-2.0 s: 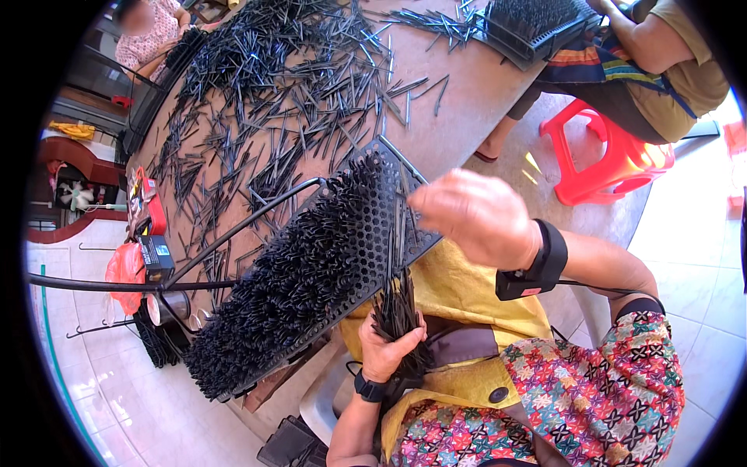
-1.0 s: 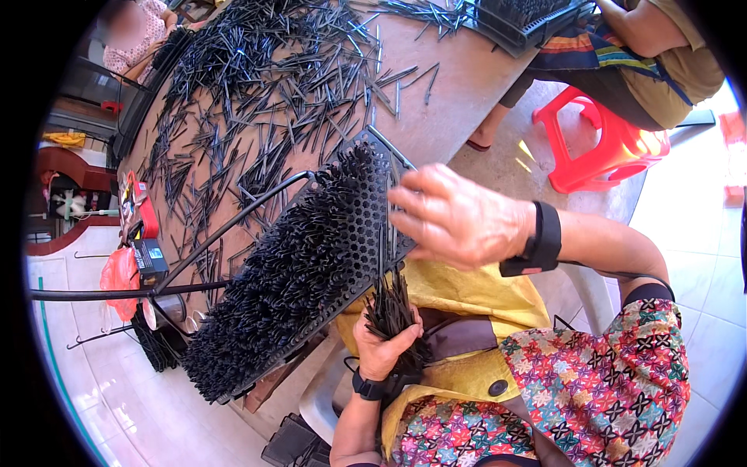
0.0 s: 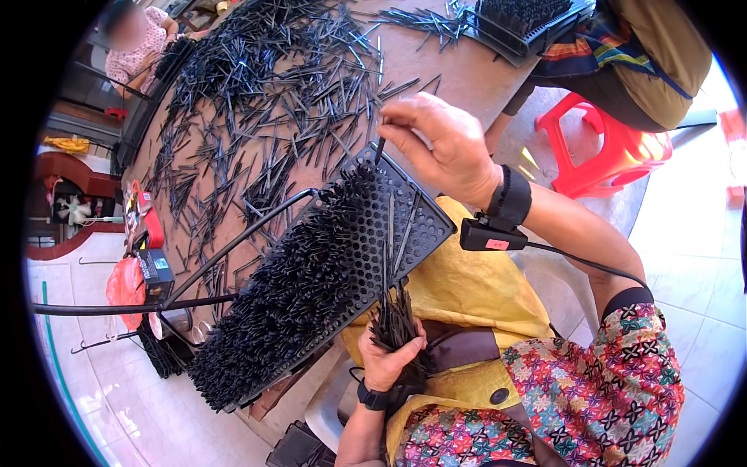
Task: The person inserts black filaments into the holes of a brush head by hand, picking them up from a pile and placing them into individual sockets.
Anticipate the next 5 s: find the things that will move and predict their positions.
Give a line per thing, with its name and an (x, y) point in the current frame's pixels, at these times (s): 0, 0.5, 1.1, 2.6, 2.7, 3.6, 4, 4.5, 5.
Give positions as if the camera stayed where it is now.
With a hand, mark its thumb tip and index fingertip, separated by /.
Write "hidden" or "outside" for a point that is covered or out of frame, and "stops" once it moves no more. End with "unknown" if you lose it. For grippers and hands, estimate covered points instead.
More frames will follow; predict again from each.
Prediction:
black filament: (391, 226) (391, 226) (391, 226) (391, 226) (391, 226) (424, 268) (409, 163) hidden hidden
black filament: hidden hidden hidden hidden hidden (382, 270) (388, 269) (394, 269) (395, 235)
right hand: (385, 135)/(389, 117) (400, 194)/(402, 180) (414, 196)/(431, 189) (386, 173)/(382, 158) (387, 173)/(384, 159) (444, 277)/(425, 254) (406, 176)/(407, 136) (378, 179)/(360, 155) (414, 293)/(379, 272)

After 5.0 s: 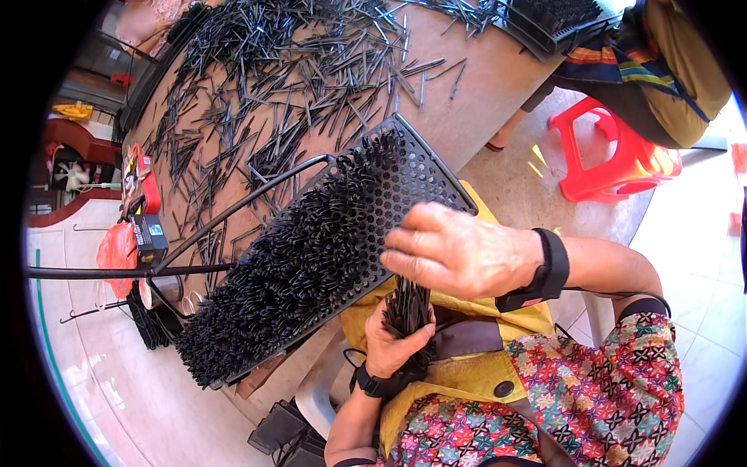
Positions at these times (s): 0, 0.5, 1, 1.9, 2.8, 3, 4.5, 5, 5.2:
black filament: (413, 211) (428, 148) (405, 139) hidden hidden hidden hidden hidden hidden
black filament: hidden hidden hidden hidden hidden hidden hidden (427, 234) (421, 193)
left hand: (432, 326)/(422, 306) (433, 326)/(425, 307) (436, 326)/(426, 304) (435, 326)/(424, 300) (435, 314)/(422, 286) (432, 314)/(418, 283) (439, 317)/(424, 287) (431, 312)/(424, 293) (428, 315)/(421, 294)
right hand: (430, 274)/(396, 247) (428, 164)/(433, 94) (404, 162)/(403, 118) (395, 186)/(374, 156) (426, 287)/(421, 250) (435, 282)/(428, 251) (430, 279)/(425, 252) (435, 199)/(435, 192) (432, 156)/(433, 148)

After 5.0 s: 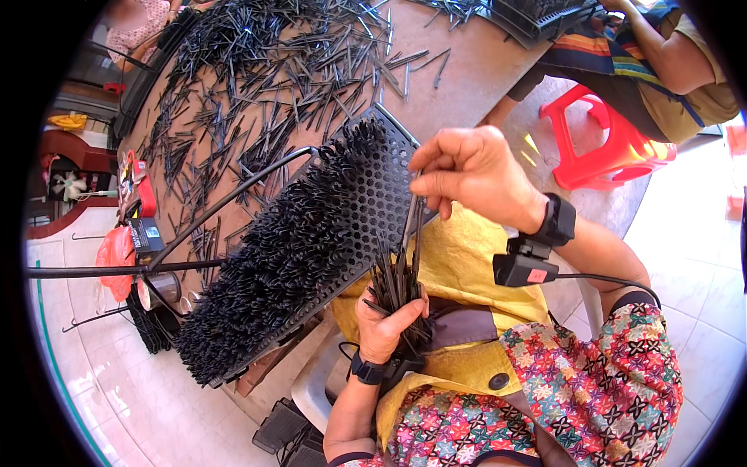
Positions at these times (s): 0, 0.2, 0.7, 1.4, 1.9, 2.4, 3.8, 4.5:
black filament: hidden hidden hidden (436, 180) (380, 108) hidden hidden hidden
black filament: (410, 219) (403, 180) (402, 160) (402, 160) (402, 160) (402, 153) hidden hidden
black filament: hidden hidden hidden (404, 249) (406, 246) (396, 246) (405, 239) (410, 173)
right hand: (416, 184)/(416, 177) (412, 143)/(414, 135) (422, 199)/(423, 174) (450, 140)/(454, 134) (393, 140)/(391, 123) (419, 231)/(396, 195) (410, 194)/(413, 166) (428, 171)/(422, 135)

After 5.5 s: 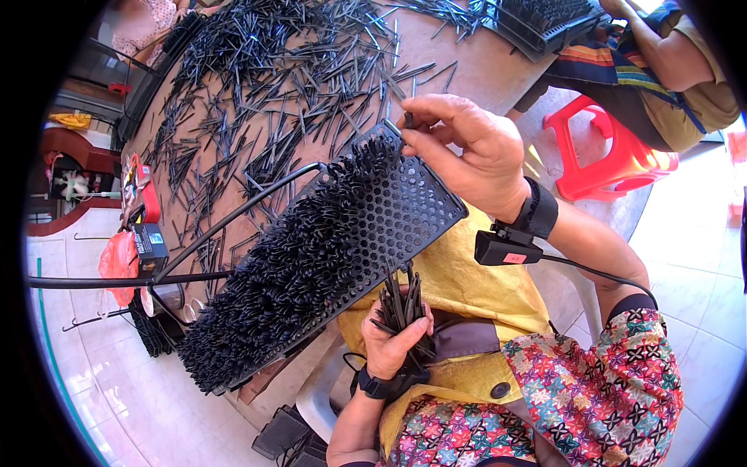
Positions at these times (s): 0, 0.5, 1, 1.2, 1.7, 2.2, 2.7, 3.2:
bundle of black filaments: (400, 309) (402, 310) (416, 315) (413, 311) (394, 310) (397, 307) (394, 306) (404, 320)
black filament: hidden hidden hidden hidden (432, 213) (365, 152) hidden hidden
left hand: (426, 319)/(414, 291) (426, 319)/(415, 290) (440, 324)/(429, 301) (438, 322)/(426, 297) (420, 322)/(404, 296) (421, 322)/(406, 294) (421, 321)/(406, 294) (430, 330)/(422, 299)
right hand: (411, 137)/(407, 108) (404, 199)/(397, 171) (422, 285)/(415, 266) (435, 279)/(426, 271) (451, 177)/(447, 171) (370, 157)/(369, 141) (368, 192)/(380, 181) (377, 310)/(381, 278)

